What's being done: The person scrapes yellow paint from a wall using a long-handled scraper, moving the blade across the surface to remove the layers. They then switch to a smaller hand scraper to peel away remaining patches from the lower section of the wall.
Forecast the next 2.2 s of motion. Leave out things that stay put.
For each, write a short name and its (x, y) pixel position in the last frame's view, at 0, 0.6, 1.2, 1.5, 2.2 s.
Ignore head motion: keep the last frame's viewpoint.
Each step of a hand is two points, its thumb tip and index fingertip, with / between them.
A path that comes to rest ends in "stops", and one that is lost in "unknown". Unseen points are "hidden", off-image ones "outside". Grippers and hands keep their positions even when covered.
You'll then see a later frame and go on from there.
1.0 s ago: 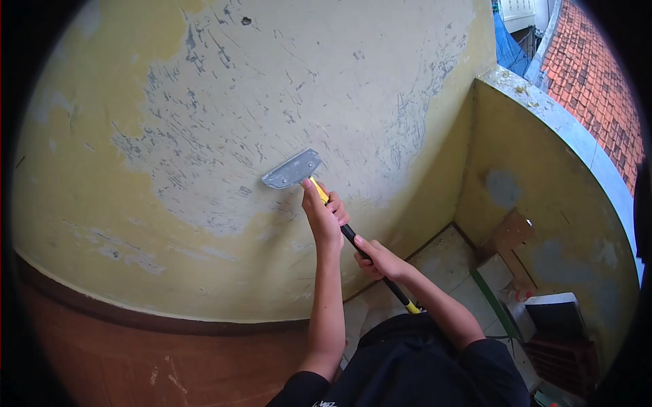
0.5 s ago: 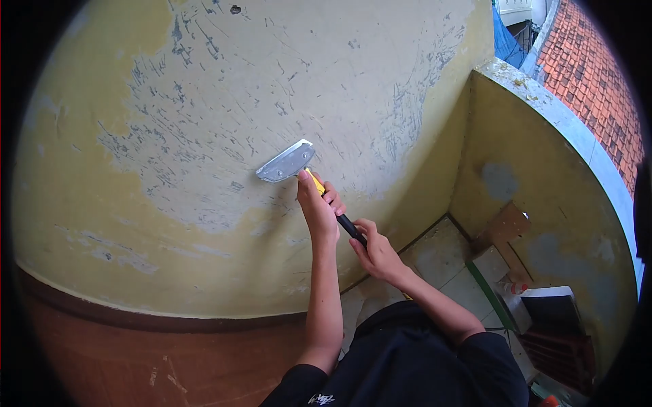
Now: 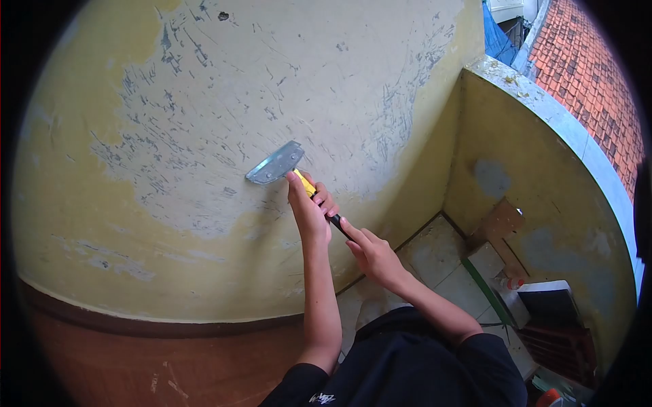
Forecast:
long-handled scraper with yellow and black handle: (306, 184) (302, 182) (301, 181) (313, 178) (319, 168)
left hand: (286, 174)/(312, 183) (280, 172)/(307, 182) (280, 170)/(308, 178) (292, 166)/(318, 176) (300, 155)/(325, 166)
right hand: (351, 247)/(343, 221) (349, 246)/(342, 218) (354, 245)/(344, 220) (359, 243)/(353, 217) (364, 235)/(358, 208)

